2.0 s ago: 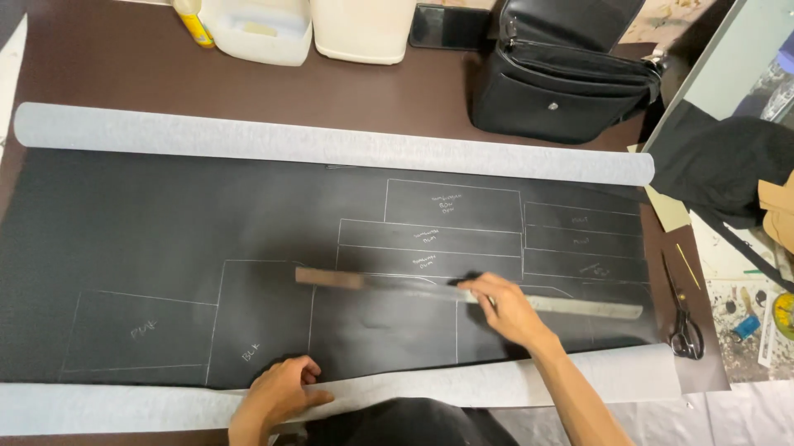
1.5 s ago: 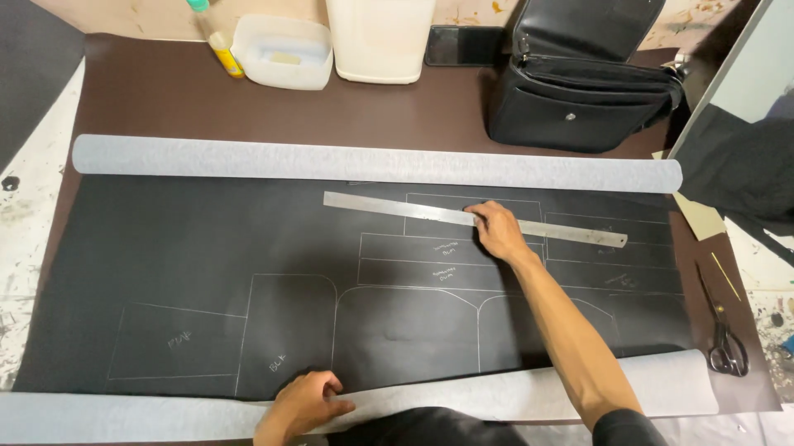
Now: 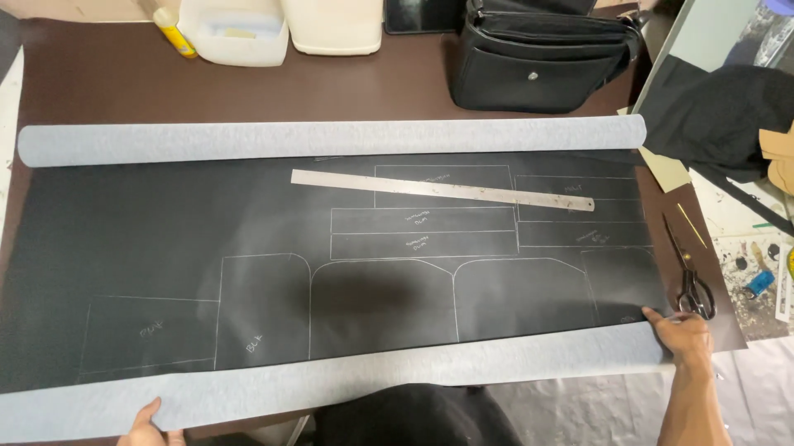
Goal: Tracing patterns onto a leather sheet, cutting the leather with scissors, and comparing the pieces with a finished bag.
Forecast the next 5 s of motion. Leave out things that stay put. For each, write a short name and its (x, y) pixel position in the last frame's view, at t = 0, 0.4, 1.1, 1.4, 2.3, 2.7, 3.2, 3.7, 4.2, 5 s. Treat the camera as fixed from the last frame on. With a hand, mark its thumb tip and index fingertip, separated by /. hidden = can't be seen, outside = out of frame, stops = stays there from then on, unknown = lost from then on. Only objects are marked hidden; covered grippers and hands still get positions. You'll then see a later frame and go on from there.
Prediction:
black leather sheet with traced patterns: (347, 263) (352, 261) (369, 184) (354, 206) (361, 222) (375, 247) (354, 250) (363, 232) (368, 246) (367, 228)
left hand: (175, 414)/(160, 402) (138, 372)/(139, 362) (33, 255)/(21, 221) (171, 281)/(163, 283) (265, 286)/(255, 300) unknown
right hand: (644, 309)/(674, 318) (659, 295)/(670, 295) (784, 160)/(771, 157) (623, 212)/(650, 199) (499, 293)/(516, 312) (590, 278)/(608, 270) (622, 190)/(652, 185) (650, 136)/(653, 138) (576, 184)/(601, 164) (531, 313)/(549, 299)

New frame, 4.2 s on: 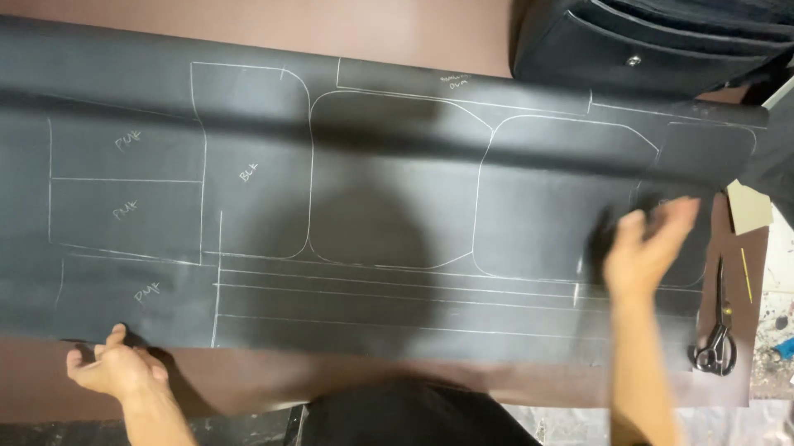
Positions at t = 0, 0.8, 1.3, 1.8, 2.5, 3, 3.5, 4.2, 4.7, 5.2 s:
thin yellow marking pen: (747, 275) (747, 275) (747, 275) (747, 275) (747, 275) (747, 275) (747, 275) (752, 273) (706, 350) (638, 359)
left hand: (126, 343)/(69, 355) (186, 318)/(133, 316) (173, 320)/(158, 313) (177, 332)/(164, 325) (176, 334)/(167, 327) (173, 331)/(164, 319) (234, 351)/(231, 340) (251, 339)/(250, 343) (253, 337)/(254, 337) (272, 348)/(276, 338)
right hand: (641, 218)/(681, 202) (537, 346)/(562, 336) (540, 340)/(551, 339) (546, 345)/(554, 336) (545, 343)/(553, 334) (550, 345)/(557, 335) (700, 317)/(725, 313) (742, 291)/(758, 278) (681, 337)/(689, 336) (617, 342)/(623, 351)

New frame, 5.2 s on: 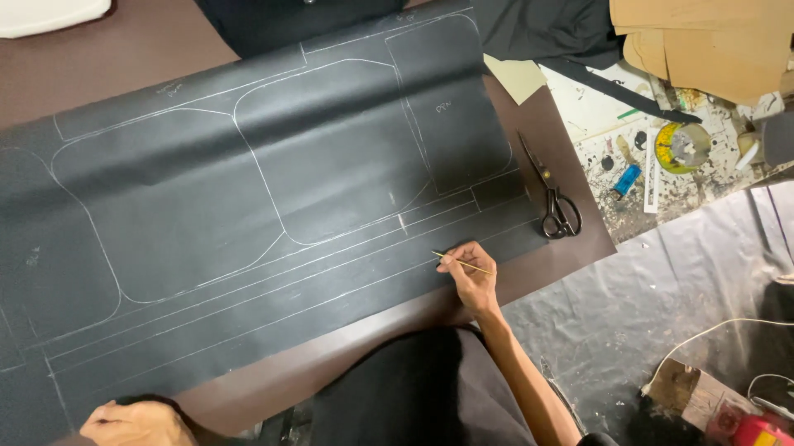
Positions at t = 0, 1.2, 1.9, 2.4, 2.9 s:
thin yellow marking pen: (463, 263) (426, 256) (415, 265) stops
right hand: (446, 257)/(453, 261) (411, 256)/(414, 259) (408, 267)/(407, 270) (399, 270)/(401, 274) (400, 268)/(402, 271)

